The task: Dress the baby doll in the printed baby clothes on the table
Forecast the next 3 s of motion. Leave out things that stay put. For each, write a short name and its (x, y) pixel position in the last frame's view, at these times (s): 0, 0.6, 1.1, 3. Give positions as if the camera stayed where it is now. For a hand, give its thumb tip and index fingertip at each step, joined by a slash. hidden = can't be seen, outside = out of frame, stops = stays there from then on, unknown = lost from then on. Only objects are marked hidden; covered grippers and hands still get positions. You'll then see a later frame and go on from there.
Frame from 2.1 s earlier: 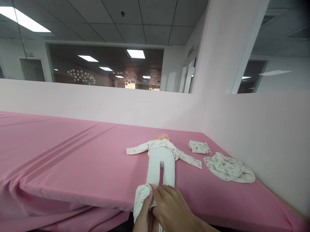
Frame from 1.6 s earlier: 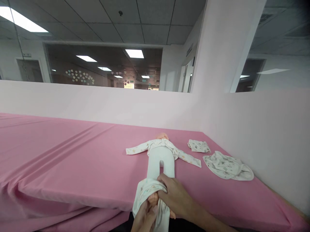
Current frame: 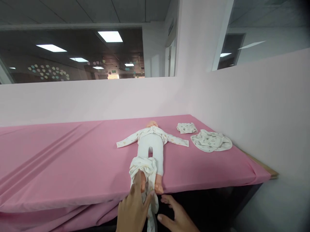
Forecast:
white printed baby pants: (145, 171) (149, 168) (148, 170) (154, 163)
left hand: (147, 194)/(145, 179) (130, 176)/(128, 175) (133, 196)/(133, 187) (147, 144)/(147, 140)
right hand: (160, 217)/(160, 198) (172, 166)/(176, 169) (174, 187)/(180, 188) (174, 151)/(174, 154)

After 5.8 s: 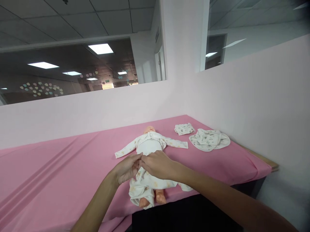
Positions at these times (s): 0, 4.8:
white printed baby pants: (150, 180) (161, 175)
right hand: (144, 165)/(145, 166) (172, 189)/(174, 195)

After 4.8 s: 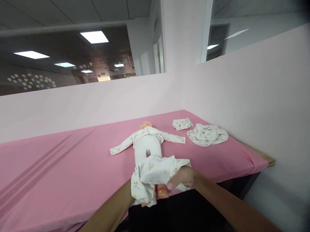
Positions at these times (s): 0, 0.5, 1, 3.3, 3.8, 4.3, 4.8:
white printed baby pants: (156, 173) (154, 178) (158, 175) (174, 190) (169, 180) (171, 172) (174, 172)
right hand: (168, 189)/(169, 193) (156, 193)/(156, 186) (167, 159)/(164, 161) (183, 171)/(175, 174) (173, 166)/(172, 165) (175, 165)/(169, 163) (173, 166)/(172, 160)

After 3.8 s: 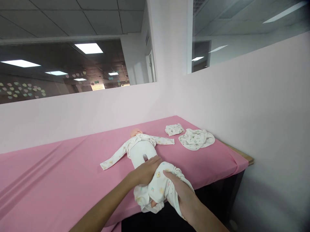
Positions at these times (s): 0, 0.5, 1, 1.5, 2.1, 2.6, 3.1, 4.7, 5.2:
white printed baby pants: (160, 185) (162, 177) (165, 177) (162, 190) (161, 190) (157, 186) (156, 187) (150, 177) (151, 177)
left hand: (160, 173)/(164, 167) (170, 198)/(167, 178) (162, 188)/(166, 189) (163, 180)/(165, 180) (162, 177)/(164, 172) (158, 172)/(159, 167) (145, 184)/(144, 187) (133, 158)/(131, 165) (134, 159)/(130, 164)
right hand: (163, 171)/(163, 170) (164, 170)/(160, 168) (163, 171)/(164, 166) (162, 168)/(162, 174) (164, 174)/(164, 179) (166, 180)/(162, 175) (176, 164)/(174, 167) (158, 152)/(159, 154) (144, 153)/(147, 153)

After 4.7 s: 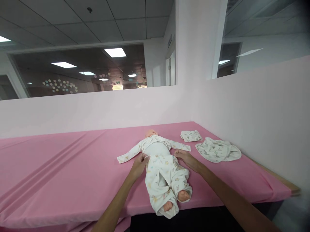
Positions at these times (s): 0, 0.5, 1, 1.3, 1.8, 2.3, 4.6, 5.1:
white printed baby pants: (165, 179) (166, 179) (165, 176) (165, 178) (165, 176) (163, 176) (158, 175) (160, 174)
left hand: (150, 157)/(147, 162) (150, 157)/(146, 161) (146, 151)/(142, 159) unknown
right hand: (175, 155)/(175, 158) (160, 153)/(163, 154) (165, 146)/(169, 151) (167, 148)/(170, 153) (173, 159)/(170, 158) (171, 157)/(170, 158) (162, 153)/(160, 153) (166, 151)/(165, 152)

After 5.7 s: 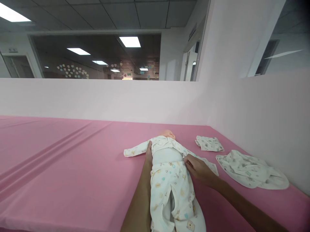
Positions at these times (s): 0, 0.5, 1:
right hand: (187, 162)/(188, 167) (173, 159)/(172, 164) (161, 171)/(158, 172)

